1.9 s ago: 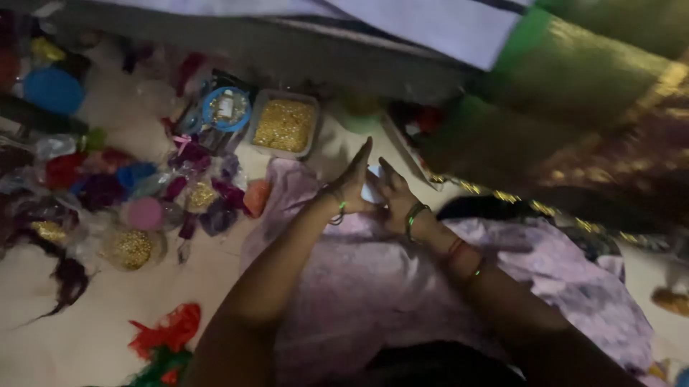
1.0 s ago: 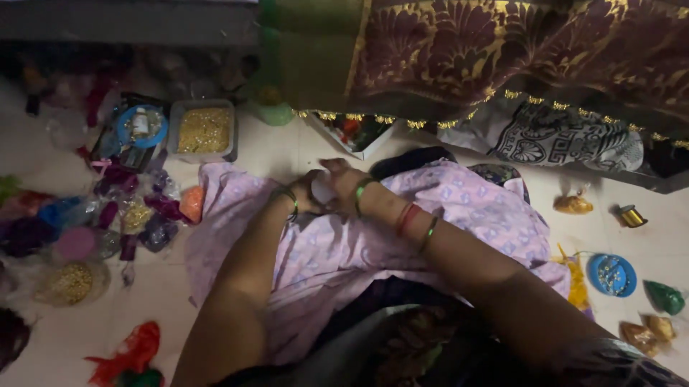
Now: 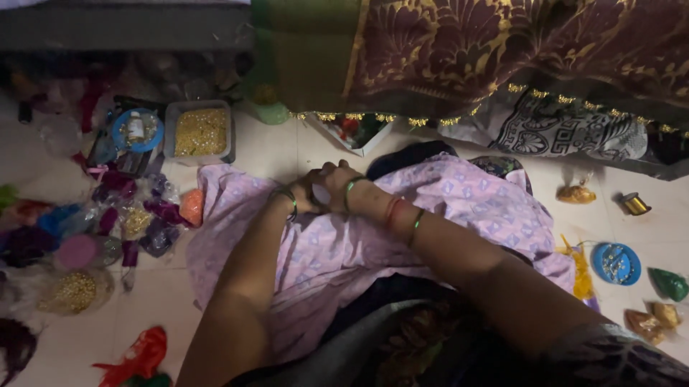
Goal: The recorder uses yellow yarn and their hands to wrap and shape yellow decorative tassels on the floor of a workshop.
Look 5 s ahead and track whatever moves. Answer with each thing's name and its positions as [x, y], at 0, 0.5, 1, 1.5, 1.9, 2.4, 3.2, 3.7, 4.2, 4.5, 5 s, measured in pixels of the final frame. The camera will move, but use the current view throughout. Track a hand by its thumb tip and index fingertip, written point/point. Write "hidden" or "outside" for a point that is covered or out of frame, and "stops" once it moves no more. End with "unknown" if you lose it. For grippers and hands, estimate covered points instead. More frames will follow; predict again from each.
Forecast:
bead jar with lavender lid: [321, 193] [261, 152] [265, 129] stops
white tray of threads: [349, 130] [349, 130] [363, 123] [383, 137] [393, 124] stops
small packet of gold beads: [576, 192] [576, 192] [576, 192] [576, 192] [576, 192] [576, 192] [568, 167] [559, 193] [510, 156] [450, 176] [431, 207]
yellow yarn skein: [579, 271] [579, 271] [579, 271] [579, 271] [579, 271] [579, 271] [579, 271] [579, 271] [579, 271] [579, 271] [564, 243]
left hand: [326, 214]/[323, 174] [290, 173]/[268, 151] [280, 173]/[271, 174] [320, 191]/[315, 192] [353, 198]/[348, 198] [355, 201]/[352, 203] [344, 204]/[343, 205] [336, 197]/[331, 188] [426, 193]/[424, 183] [440, 194]/[444, 182] [428, 213]/[427, 208]
right hand: [328, 211]/[313, 178] [378, 181]/[377, 167] [381, 150]/[377, 135] [386, 152]/[387, 133] [400, 192]/[387, 190] [408, 207]/[417, 208] [553, 169]/[573, 154] [548, 199]/[564, 192] [524, 164]/[497, 133] [452, 189]/[447, 164] [545, 260]/[544, 246]

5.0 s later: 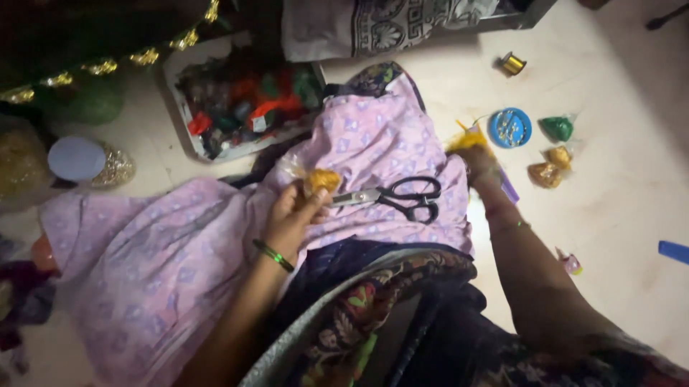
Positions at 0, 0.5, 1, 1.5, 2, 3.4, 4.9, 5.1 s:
small packet of gold beads: [320, 180] [373, 173] [364, 186] stops
yellow yarn skein: [469, 143] [516, 142] [362, 113] [332, 148] [306, 167] [290, 196] [272, 213] [242, 211]
blue lid holding small beads: [509, 128] [509, 128] [509, 128] [509, 128] [509, 128] [525, 112] [419, 155] [419, 155]
purple comb: [507, 187] [488, 128] [487, 144] [486, 161] [484, 179] stops
left hand: [318, 189]/[318, 181] [373, 184]/[364, 172] [337, 170]/[318, 146] [287, 165]/[274, 154] [277, 188]/[275, 174] [274, 180]/[264, 166] [292, 182]/[285, 176] [284, 187]/[275, 182]
right hand: [458, 166]/[453, 154] [535, 141]/[517, 124] [391, 113]/[380, 88] [416, 105]/[414, 100] [372, 142]/[351, 129] [494, 109]/[494, 113] [312, 194]/[303, 176] [296, 202]/[287, 181]

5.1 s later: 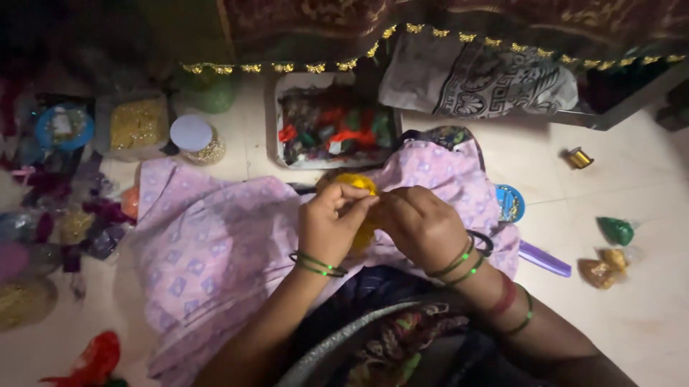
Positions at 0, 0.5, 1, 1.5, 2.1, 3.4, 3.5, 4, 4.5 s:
yellow yarn skein: [361, 199] [373, 194] [357, 201] [366, 199] [373, 196] [359, 189] [363, 191] [380, 185] [374, 190]
left hand: [373, 198]/[366, 192] [366, 196]/[363, 182] [363, 204]/[349, 199] [360, 194]/[353, 188] [373, 201]/[363, 187] [359, 185]/[352, 178] [362, 185]/[356, 179] [364, 189]/[360, 184] [378, 201]/[378, 179]
right hand: [383, 213]/[385, 193] [390, 202]/[392, 191] [377, 216]/[367, 198] [396, 192]/[389, 179] [381, 204]/[384, 192] [382, 203]/[375, 178] [382, 203]/[376, 183] [392, 195]/[390, 165] [394, 199]/[383, 168]

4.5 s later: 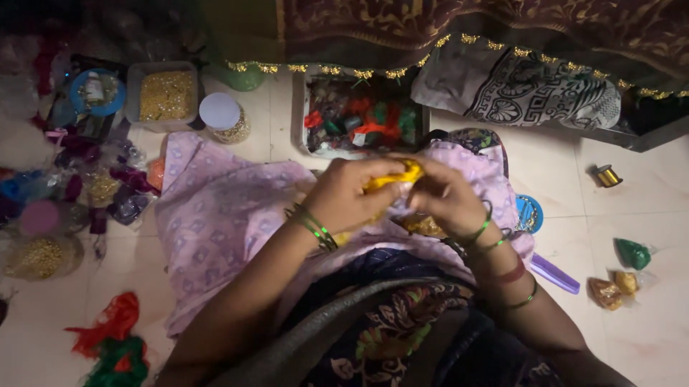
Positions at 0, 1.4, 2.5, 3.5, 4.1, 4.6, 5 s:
yellow yarn skein: [394, 177] [382, 180] [376, 180] [391, 176] [381, 176] [377, 176] [404, 176]
left hand: [398, 187]/[399, 166] [382, 170]/[389, 149] [386, 187]/[371, 181] [392, 188]/[383, 174] [376, 174]/[374, 168] [369, 160]/[375, 162] [369, 175]/[379, 171]
right hand: [412, 187]/[404, 157] [400, 175]/[400, 156] [404, 199]/[388, 174] [410, 189]/[404, 172] [403, 193]/[397, 174] [404, 190]/[401, 160] [434, 173]/[429, 156]

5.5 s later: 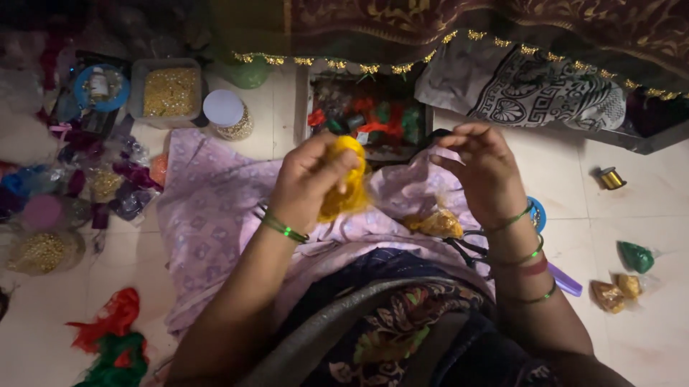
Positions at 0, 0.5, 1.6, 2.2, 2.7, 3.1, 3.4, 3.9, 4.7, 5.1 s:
yellow yarn skein: [346, 177] [387, 184] [379, 193] [327, 178] [347, 166] [368, 212] [391, 171] [364, 210] [397, 193] [378, 194]
left hand: [346, 157]/[349, 155] [385, 186]/[384, 178] [378, 197]/[381, 181] [258, 144]/[258, 126] [357, 203]/[365, 200] [374, 215]/[382, 212] [337, 176]/[343, 180] [380, 213]/[381, 209] [387, 216]/[383, 205] [373, 206]/[375, 196]
right hand: [473, 157]/[463, 134] [389, 198]/[378, 167] [386, 209]/[371, 172] [410, 205]/[395, 178] [379, 213]/[370, 165] [383, 220]/[364, 184] [431, 193]/[424, 172] [373, 204]/[359, 192] [417, 175]/[419, 176] [396, 197]/[373, 187]

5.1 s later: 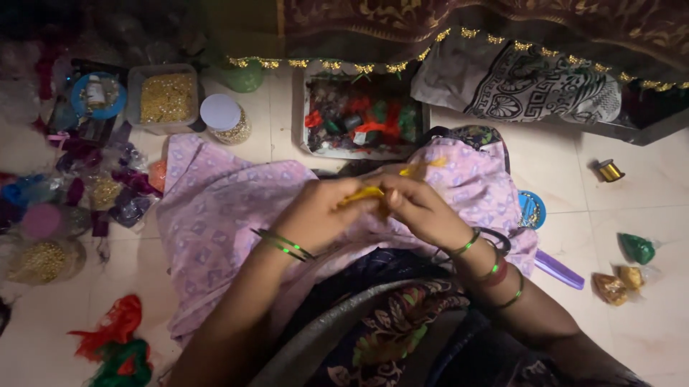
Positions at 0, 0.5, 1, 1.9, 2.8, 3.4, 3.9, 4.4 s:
yellow yarn skein: [375, 192] [427, 173] [407, 205] [373, 177] [417, 169] [442, 179] [454, 189] [466, 191]
left hand: [369, 205]/[371, 195] [298, 199]/[300, 193] [408, 225]/[416, 155] [389, 182]/[380, 166] [372, 148]/[366, 140] [390, 165]/[387, 169] [407, 172]/[403, 175] [406, 173]/[400, 174]
right hand: [393, 195]/[369, 186] [520, 146]/[509, 176] [419, 183]/[411, 201] [414, 162]/[407, 148] [464, 166]/[454, 163] [541, 154]/[535, 151] [516, 194]/[524, 184] [550, 220]/[552, 209]

